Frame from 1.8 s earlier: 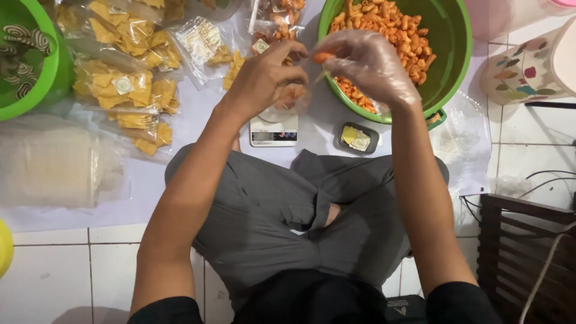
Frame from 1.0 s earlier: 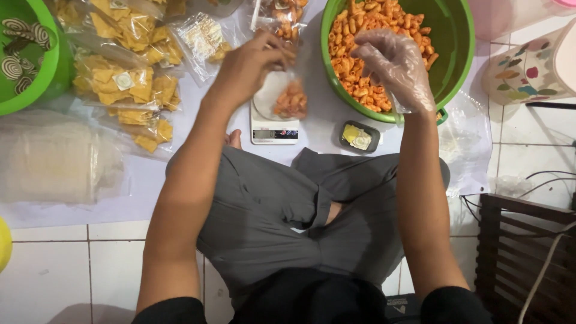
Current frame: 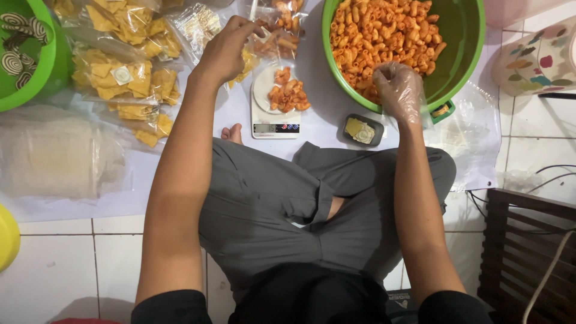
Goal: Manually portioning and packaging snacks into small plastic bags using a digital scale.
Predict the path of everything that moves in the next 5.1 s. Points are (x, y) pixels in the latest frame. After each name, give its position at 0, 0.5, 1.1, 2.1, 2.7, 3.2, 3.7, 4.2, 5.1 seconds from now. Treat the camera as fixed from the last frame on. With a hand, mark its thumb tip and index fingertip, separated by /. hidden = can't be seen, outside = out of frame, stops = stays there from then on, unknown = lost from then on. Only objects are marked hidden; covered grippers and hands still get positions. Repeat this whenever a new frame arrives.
pinch of orange snack pieces: hidden hidden hidden (366, 86) (382, 40) (314, 49) hidden hidden hidden
left hand: (226, 57)/(259, 37) (224, 58)/(255, 39) (236, 50)/(247, 48) (242, 44)/(249, 41) (282, 42)/(287, 49) (290, 46)/(299, 47) (261, 40)/(278, 41) (247, 34)/(258, 28) (238, 37)/(260, 23)
right hand: (378, 76)/(377, 74) (378, 77)/(376, 76) (377, 78)/(376, 77) (369, 92)/(369, 91) (378, 48)/(377, 48) (324, 56)/(320, 41) (366, 46)/(365, 36) (374, 68)/(370, 59) (371, 72)/(368, 66)

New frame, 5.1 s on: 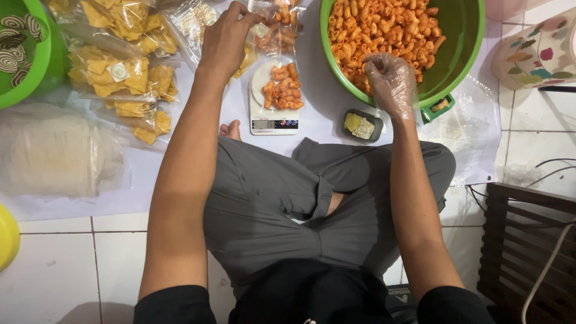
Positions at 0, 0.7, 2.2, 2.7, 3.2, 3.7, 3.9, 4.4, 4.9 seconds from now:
clear plastic bag of orange snacks: (281, 77) (281, 77) (332, 83) (348, 77) (367, 102) (324, 68) (330, 70) (332, 71) (334, 68)
left hand: (235, 34)/(257, 19) (244, 31)/(255, 22) (309, 85)/(311, 89) (329, 120)/(310, 58) (355, 148)/(363, 103) (323, 111)/(309, 68) (327, 114)/(315, 75) stops
right hand: (371, 68)/(368, 62) (371, 67)/(367, 62) (344, 92)/(336, 74) (397, 104)/(401, 93) (413, 86)/(432, 75) (372, 140)/(371, 135) (367, 132)/(370, 133) (338, 124)/(350, 119) (356, 133)/(362, 131)

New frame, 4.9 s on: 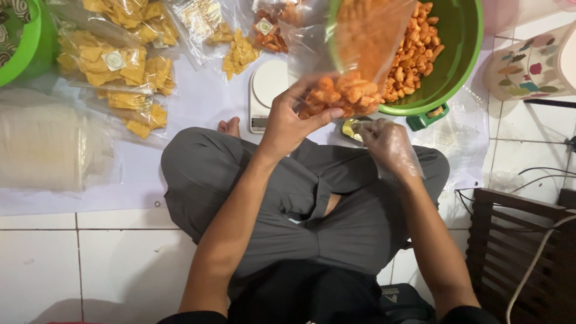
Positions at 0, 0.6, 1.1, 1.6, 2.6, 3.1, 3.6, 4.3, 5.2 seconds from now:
clear plastic bag of orange snacks: (349, 70) (370, 92) (362, 122) (364, 127) (383, 107) (385, 109) (371, 114) (345, 120) (372, 125)
small paper label: (360, 129) (471, 72) hidden hidden (373, 127) hidden hidden hidden hidden
left hand: (344, 116)/(335, 78) (343, 134)/(348, 99) (346, 146)/(353, 116) (346, 145)/(352, 119) (344, 111)/(357, 107) (361, 126)/(361, 97) (335, 97)/(341, 91) (305, 76)/(319, 80) (350, 142)/(370, 107)
right hand: (357, 134)/(363, 133) (483, 74)/(487, 63) (396, 116)/(391, 108) (377, 145)/(377, 130) (452, 110)/(448, 99) (423, 112)/(440, 107) (422, 151)/(445, 46) (427, 104)/(438, 90) (368, 111)/(368, 118)

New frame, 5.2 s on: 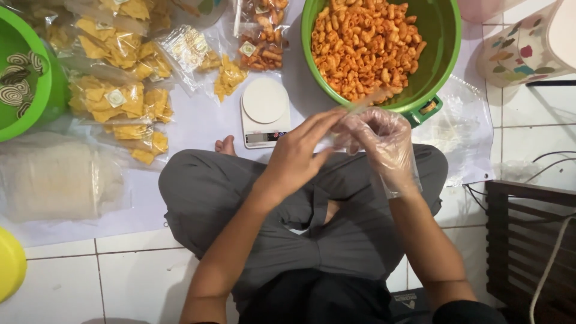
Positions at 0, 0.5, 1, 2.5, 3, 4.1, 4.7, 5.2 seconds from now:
clear plastic bag of orange snacks: (347, 131) (327, 144) (327, 145) (327, 136) (328, 137) (326, 143) (330, 140) (331, 162)
left hand: (331, 149)/(342, 113) (309, 117)/(320, 113) (295, 112)/(313, 103) (298, 117)/(299, 114) (288, 128)/(298, 126) (286, 118)/(298, 122) (304, 129)/(299, 106) (297, 126)/(309, 120)
right hand: (337, 118)/(340, 124) (359, 114)/(367, 93) (366, 116)/(364, 101) (365, 110)/(361, 112) (374, 119)/(370, 113) (367, 117)/(366, 117) (358, 125)/(362, 108) (357, 123)/(360, 104)

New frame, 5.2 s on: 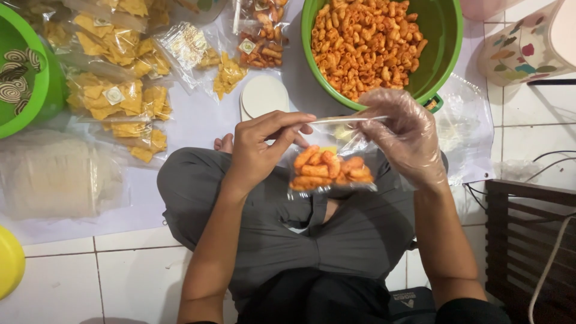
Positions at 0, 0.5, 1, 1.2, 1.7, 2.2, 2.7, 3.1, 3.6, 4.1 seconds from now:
clear plastic bag of orange snacks: (333, 162) (341, 148) (336, 155) (344, 160) (357, 160) (398, 94) (428, 67) (425, 68) (414, 71) (412, 69)
small paper label: (347, 136) (345, 134) (346, 137) (346, 138) (356, 139) (421, 102) hidden hidden hidden hidden
left hand: (298, 125)/(311, 119) (326, 143)/(319, 100) (336, 135)/(339, 131) (331, 135)/(333, 129) (342, 131)/(344, 127) (362, 151)/(364, 148) (412, 124)/(409, 127) (422, 110)/(410, 110) (417, 115)/(411, 121) (412, 122)/(407, 127)
right hand: (360, 122)/(362, 103) (363, 124)/(360, 126) (344, 138)/(348, 123) (359, 141)/(359, 130) (370, 138)/(371, 128) (426, 80)/(429, 72) (459, 55)/(460, 50) (452, 59)/(450, 59) (437, 63)/(437, 60) (434, 61)/(434, 56)

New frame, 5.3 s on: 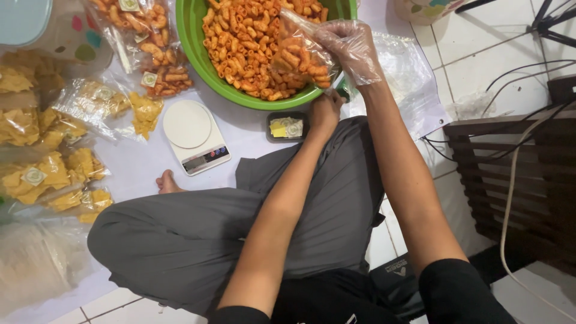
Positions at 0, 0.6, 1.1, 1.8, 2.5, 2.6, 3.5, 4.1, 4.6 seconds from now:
clear plastic bag of orange snacks: (304, 54) (256, 98) (211, 134) (214, 141) (198, 143) (199, 151) (224, 163) (202, 140) (230, 149)
left hand: (342, 98)/(338, 102) (260, 135)/(260, 128) (210, 133)/(212, 128) (211, 130)/(213, 129) (205, 144)/(152, 131) (202, 156)/(141, 110) (230, 154)/(223, 144) (191, 127)/(183, 122) (194, 149)/(206, 121)
right hand: (317, 38)/(317, 33) (274, 88)/(268, 83) (223, 125)/(217, 118) (215, 138)/(205, 130) (205, 130)/(208, 130) (204, 136)/(209, 136) (215, 142)/(218, 137) (235, 125)/(231, 114) (217, 128)/(208, 115)

